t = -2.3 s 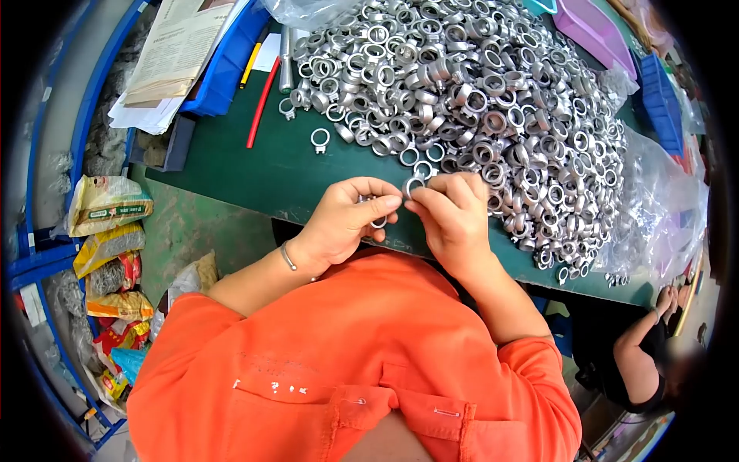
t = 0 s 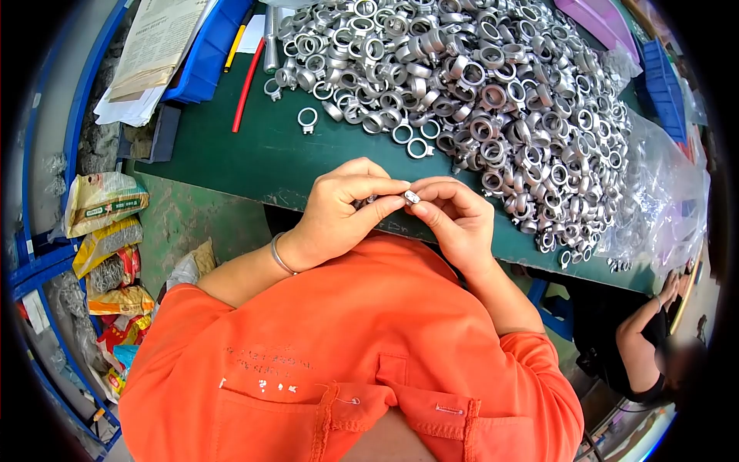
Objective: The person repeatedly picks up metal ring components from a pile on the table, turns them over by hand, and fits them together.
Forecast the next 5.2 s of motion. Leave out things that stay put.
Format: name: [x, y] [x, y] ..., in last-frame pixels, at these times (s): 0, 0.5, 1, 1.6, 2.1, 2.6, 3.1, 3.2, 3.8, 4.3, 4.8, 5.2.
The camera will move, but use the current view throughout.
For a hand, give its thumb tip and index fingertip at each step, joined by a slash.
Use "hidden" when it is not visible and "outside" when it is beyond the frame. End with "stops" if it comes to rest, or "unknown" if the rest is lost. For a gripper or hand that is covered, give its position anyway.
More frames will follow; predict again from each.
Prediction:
silver metal ring: [411, 198] [408, 196] [410, 195] outside hidden hidden hidden hidden hidden hidden hidden hidden
small bunch of metal rings: hidden [368, 202] [366, 201] [354, 189] [339, 185] [353, 197] [362, 206] [361, 204] [353, 193] [323, 261] hidden hidden
silver metal ring: [418, 148] [418, 148] [418, 148] [418, 148] [415, 148] [395, 184] [410, 190] [408, 193] [415, 194] [343, 252] hidden hidden
silver metal ring: [402, 134] [402, 134] [402, 134] [402, 134] [402, 134] [402, 134] [402, 134] [402, 134] [402, 134] [402, 133] [401, 198] [401, 198]
right hand: [415, 207]/[415, 198] [410, 208]/[412, 200] [405, 210]/[424, 203] outside [426, 158]/[430, 151] [404, 195]/[403, 182] [406, 209]/[408, 179] [407, 207]/[409, 178] [411, 203]/[425, 186] [403, 165]/[405, 149] [411, 208]/[407, 200] [409, 217]/[418, 197]

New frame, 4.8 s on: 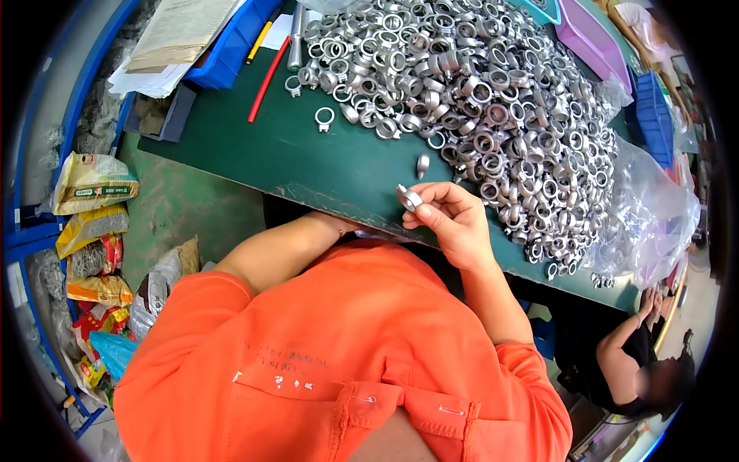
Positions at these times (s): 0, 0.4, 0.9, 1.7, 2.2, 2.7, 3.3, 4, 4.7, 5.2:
silver metal ring: [409, 199] [409, 198] [406, 198] [377, 193] [371, 198] [371, 190] [365, 185] [358, 179] [339, 197] [356, 195]
silver metal ring: [423, 166] [423, 166] [423, 166] [409, 191] [416, 187] [407, 190] hidden hidden hidden hidden
silver metal ring: hidden hidden hidden hidden hidden hidden [389, 149] [406, 168] hidden hidden
silver metal ring: hidden hidden hidden hidden hidden hidden [387, 130] [387, 130] [388, 149] [399, 180]
left hand: [390, 177]/[401, 181] [356, 245]/[362, 234] [393, 189]/[404, 183] [403, 198]/[403, 197] [396, 203]/[398, 195] [389, 192]/[396, 183] [375, 162]/[376, 161] [391, 184]/[389, 173] [352, 166]/[359, 163] [391, 197]/[389, 190]
right hand: [419, 207]/[415, 199] [416, 215]/[426, 196] [413, 220]/[414, 213] [415, 208]/[415, 194] [410, 207]/[435, 169] [406, 203]/[421, 186] [389, 158]/[394, 155] [409, 178]/[421, 151] [390, 161]/[392, 149] [412, 186]/[411, 176]

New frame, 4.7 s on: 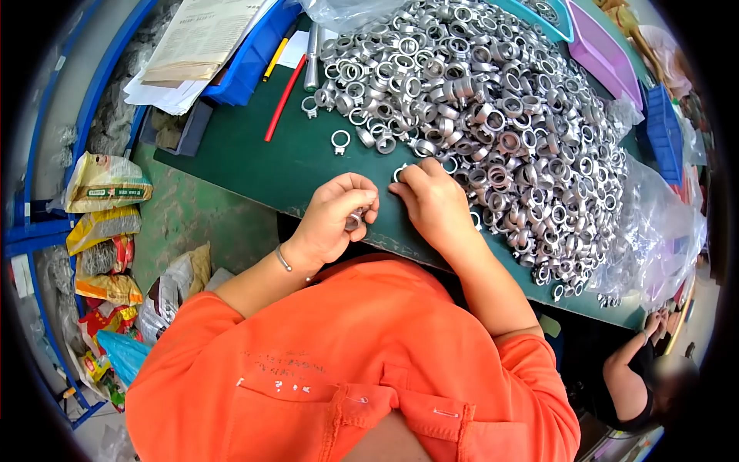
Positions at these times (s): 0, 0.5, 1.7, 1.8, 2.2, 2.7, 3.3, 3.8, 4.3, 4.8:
silver metal ring: [353, 221] [370, 220] hidden hidden hidden hidden hidden hidden hidden hidden
silver metal ring: [402, 174] [412, 209] hidden hidden hidden hidden hidden hidden hidden hidden
silver metal ring: hidden hidden [413, 180] [423, 191] [434, 220] [440, 224] [415, 215] [415, 225] [415, 221] hidden
silver metal ring: hidden hidden hidden [449, 166] [449, 166] [449, 166] [474, 219] [445, 224] [450, 221] [415, 235]
left hand: [367, 192]/[374, 188] [403, 224]/[402, 217] [382, 202]/[395, 204] [404, 189]/[418, 190] [377, 249]/[381, 239] [429, 237]/[429, 221] [433, 216]/[436, 219] [441, 237]/[442, 231] [437, 228]/[441, 221] [434, 218]/[438, 227]
right hand: [403, 186]/[406, 174] [424, 213]/[423, 204] [421, 190]/[427, 179] [425, 206]/[431, 196] [431, 238]/[436, 231] [441, 233]/[445, 229] [466, 239]/[474, 234] [453, 231]/[457, 219] [445, 234]/[461, 211] [484, 208]/[489, 198]

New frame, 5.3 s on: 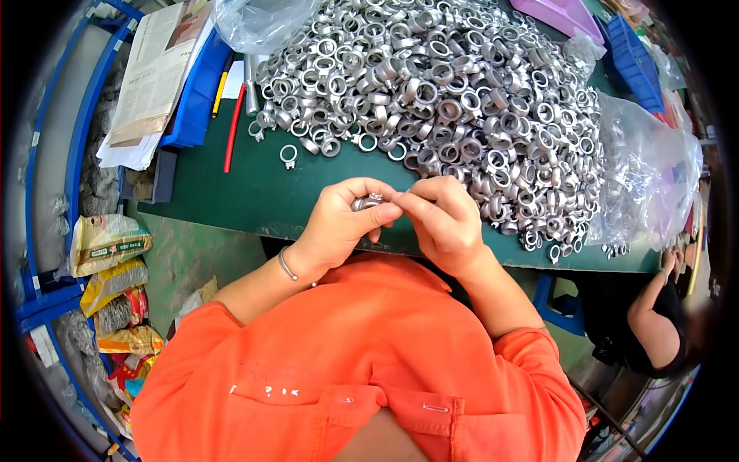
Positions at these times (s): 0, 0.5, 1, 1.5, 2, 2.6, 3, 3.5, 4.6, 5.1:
silver metal ring: [367, 202] [366, 216] [374, 225] [346, 211] [348, 221] [350, 219] [329, 279] hidden hidden hidden
silver metal ring: hidden [391, 171] [391, 171] [372, 187] [384, 203] [395, 220] [344, 276] hidden hidden hidden
silver metal ring: hidden hidden hidden hidden hidden hidden hidden [409, 207] [377, 222] [366, 204]
left hand: [392, 205]/[394, 198] [392, 221]/[392, 212] [381, 198]/[395, 201] [353, 196]/[358, 196] [376, 223]/[375, 215] [376, 216]/[382, 212] [345, 259]/[360, 261] [370, 216]/[378, 208] [368, 181]/[397, 198] [389, 202]/[390, 206]
right hand: [415, 206]/[405, 191] [411, 206]/[397, 194] [401, 224]/[396, 214] [393, 200]/[385, 193] [385, 217]/[383, 199] [388, 231]/[397, 205] [434, 191]/[424, 175] [406, 227]/[412, 215] [403, 239]/[396, 230] [439, 177]/[442, 169]

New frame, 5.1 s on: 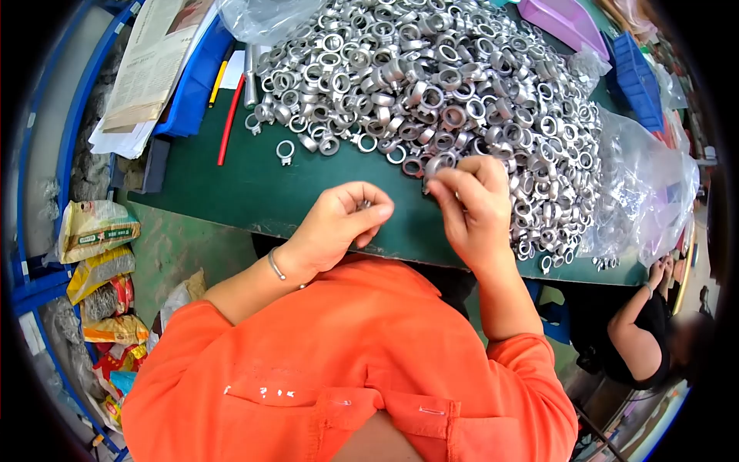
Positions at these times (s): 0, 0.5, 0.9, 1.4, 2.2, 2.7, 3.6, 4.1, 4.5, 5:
silver metal ring: [364, 207] [360, 210] [356, 214] [363, 225] hidden hidden hidden hidden hidden hidden
silver metal ring: [438, 170] [397, 206] [401, 207] [381, 216] [354, 212] stops
silver metal ring: hidden hidden hidden hidden [395, 199] [404, 203] [402, 210] [402, 212] [390, 221] [387, 226]
left hand: [388, 207]/[388, 210] [389, 218]/[389, 211] [388, 216]/[387, 209] [369, 198]/[378, 205] [387, 216]/[386, 209] [386, 213]/[388, 205] [377, 205]/[384, 201] [379, 207]/[387, 203] stops
right hand: [440, 184]/[444, 177] [401, 215]/[402, 203] [399, 226]/[430, 200] [448, 168]/[457, 154] [416, 192]/[406, 178] [401, 213]/[413, 192] [415, 211]/[411, 197] [410, 224]/[413, 207] [391, 238]/[399, 210] [390, 239]/[397, 215]

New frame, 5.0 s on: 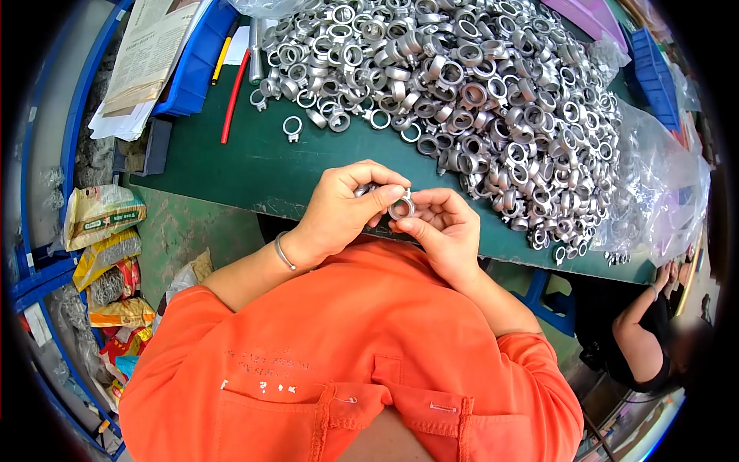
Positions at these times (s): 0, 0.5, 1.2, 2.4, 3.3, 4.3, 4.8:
silver metal ring: [365, 189] [363, 191] [350, 191] [368, 197] [373, 223] [365, 197] [361, 224]
silver metal ring: hidden hidden hidden [415, 191] [390, 202] hidden hidden
silver metal ring: hidden hidden hidden hidden hidden [407, 188] [411, 214]
left hand: [397, 188]/[404, 188] [396, 189]/[405, 189] [380, 185]/[388, 184] [408, 204]/[406, 201] [388, 175]/[401, 194] [401, 199]/[402, 199] [396, 225]/[397, 219]
right hand: [403, 222]/[411, 197] [398, 224]/[411, 202] outside [414, 208]/[427, 192] [418, 202]/[418, 187] [411, 203]/[425, 189] [425, 202]/[407, 192]

